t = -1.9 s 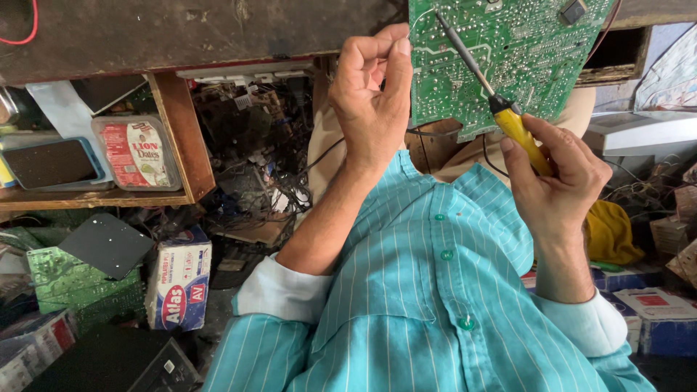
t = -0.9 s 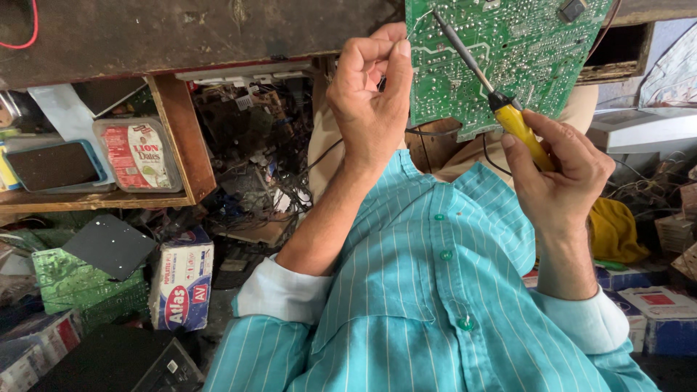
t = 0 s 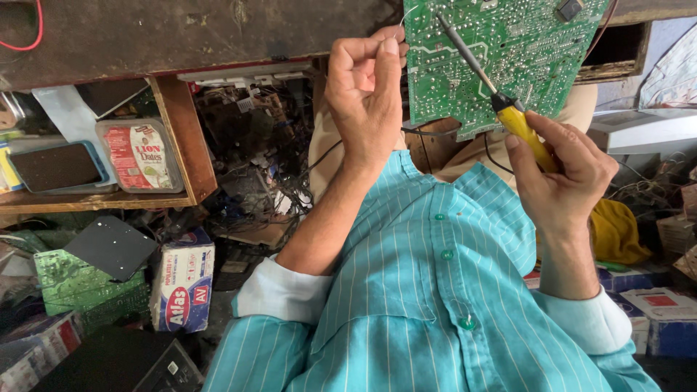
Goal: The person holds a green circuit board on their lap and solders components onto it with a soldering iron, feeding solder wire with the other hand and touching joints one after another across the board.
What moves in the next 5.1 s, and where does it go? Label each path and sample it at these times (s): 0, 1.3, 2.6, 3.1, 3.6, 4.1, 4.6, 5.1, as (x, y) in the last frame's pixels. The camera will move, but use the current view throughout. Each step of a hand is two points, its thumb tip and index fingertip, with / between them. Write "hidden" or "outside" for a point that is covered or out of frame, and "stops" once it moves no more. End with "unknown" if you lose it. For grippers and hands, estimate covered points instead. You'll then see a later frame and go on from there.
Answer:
yellow-handled soldering iron: (504, 106) (501, 124) (529, 110) (521, 109) stops
thin silver solder wire: (402, 22) (408, 45) (419, 36) (422, 36) (423, 38) (423, 38) (422, 40) (421, 43)
left hand: (391, 47)/(385, 49) (394, 61)/(386, 67) (409, 59)/(399, 64) (413, 57)/(403, 58) (414, 58)/(406, 61) (414, 59)/(405, 62) (414, 61)/(404, 66) (412, 62)/(403, 68)
right hand: (515, 134)/(531, 118) (512, 148)/(528, 131) (546, 145)/(568, 124) (537, 142)/(559, 119) (539, 139)/(560, 113) (542, 138)/(558, 112) (539, 136)/(556, 112) (536, 134)/(555, 108)

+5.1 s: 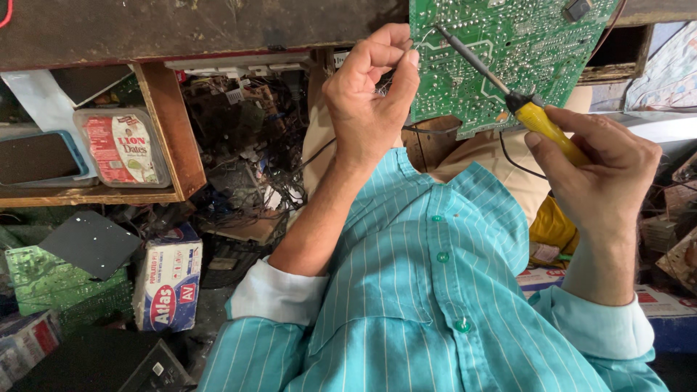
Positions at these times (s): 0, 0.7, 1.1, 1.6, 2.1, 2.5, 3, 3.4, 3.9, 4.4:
yellow-handled soldering iron: (518, 103) (525, 106) (519, 105) (523, 117) (519, 113) (515, 110) (528, 112) (528, 114) (514, 130) (503, 131)
thin silver solder wire: (423, 37) (420, 33) (420, 33) (418, 38) (422, 29) (414, 25) (408, 22) (409, 36) (409, 58) (408, 48)
left hand: (413, 56)/(404, 63) (409, 55)/(401, 60) (408, 56)/(399, 59) (407, 60)/(398, 64) (412, 52)/(406, 55) (402, 49)/(394, 52) (394, 49)/(387, 53) (395, 56)/(388, 65) (395, 81)/(388, 83) (392, 74)/(387, 76)
right hand: (535, 133)/(555, 108) (544, 136)/(563, 120) (534, 136)/(555, 114) (538, 147)/(559, 127) (527, 143)/(550, 122) (524, 141)/(546, 123) (534, 142)/(552, 126) (535, 144)/(557, 129) (523, 160)/(539, 148) (510, 159)/(529, 144)

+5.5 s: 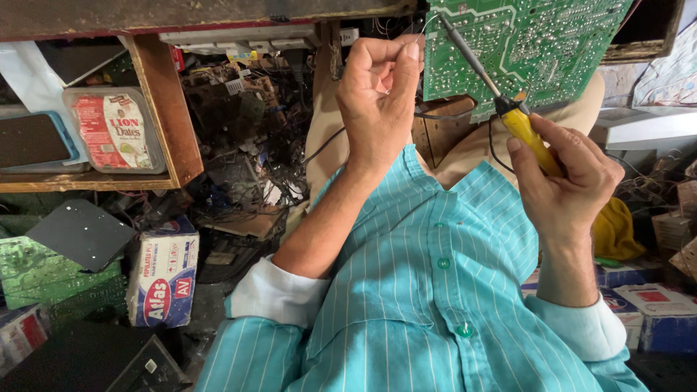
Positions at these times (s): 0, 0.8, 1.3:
yellow-handled soldering iron: (507, 108) (527, 104) (513, 102)
right hand: (519, 142)/(538, 122) (532, 135)/(556, 113) (522, 135)/(543, 114)

